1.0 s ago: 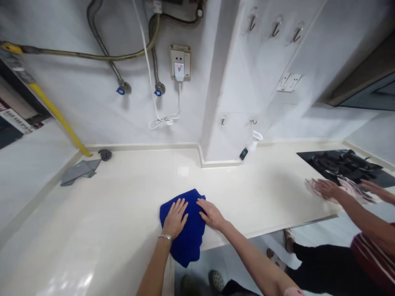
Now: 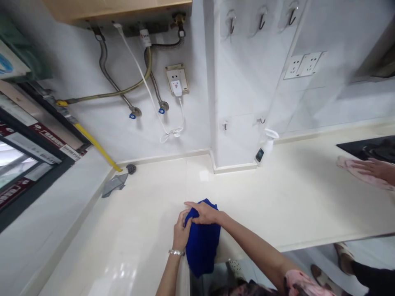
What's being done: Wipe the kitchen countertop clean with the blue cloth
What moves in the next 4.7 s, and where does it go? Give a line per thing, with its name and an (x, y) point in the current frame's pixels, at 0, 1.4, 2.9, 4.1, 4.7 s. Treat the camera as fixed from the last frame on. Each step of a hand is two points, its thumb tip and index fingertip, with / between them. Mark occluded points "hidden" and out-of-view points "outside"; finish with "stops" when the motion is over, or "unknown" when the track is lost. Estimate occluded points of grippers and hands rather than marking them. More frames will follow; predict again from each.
blue cloth: (202, 237) (205, 218) (208, 228) (214, 226) (216, 224)
left hand: (191, 217)/(188, 211) (187, 247)/(189, 238) (183, 209)/(181, 205) (210, 248)/(207, 230) (208, 253)/(211, 235)
right hand: (195, 222)/(186, 206) (234, 231)/(229, 226) (220, 200)/(217, 200) (219, 236)/(211, 220) (221, 225)/(216, 209)

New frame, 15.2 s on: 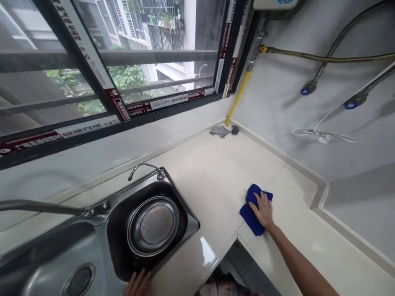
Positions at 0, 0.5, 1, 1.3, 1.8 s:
blue cloth: (256, 209) (205, 209) (213, 243) (195, 256) (176, 271)
right hand: (251, 203)/(254, 194) (199, 208)/(197, 195) (210, 243)/(206, 230) (187, 259)/(185, 239) (171, 287)/(167, 267)

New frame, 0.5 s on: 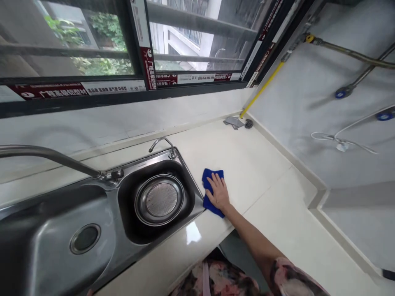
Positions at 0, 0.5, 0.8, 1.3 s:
blue cloth: (214, 192) (218, 222) (201, 231) (182, 240)
right hand: (207, 190)/(207, 178) (215, 221)/(213, 210) (192, 231)/(192, 215) (177, 252)/(175, 235)

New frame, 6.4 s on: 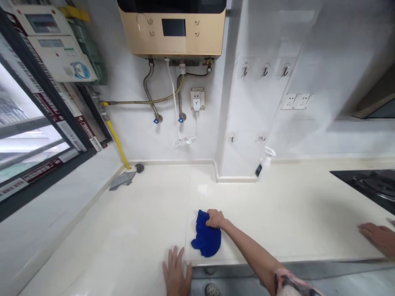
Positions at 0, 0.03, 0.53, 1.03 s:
blue cloth: (207, 235) (207, 235) (200, 195) (203, 220)
left hand: (184, 264)/(183, 251) (187, 262)/(185, 249) (189, 238)/(180, 228) unknown
right hand: (210, 224)/(207, 219) (210, 223)/(207, 219) (207, 195)/(199, 192) (210, 249)/(202, 240)

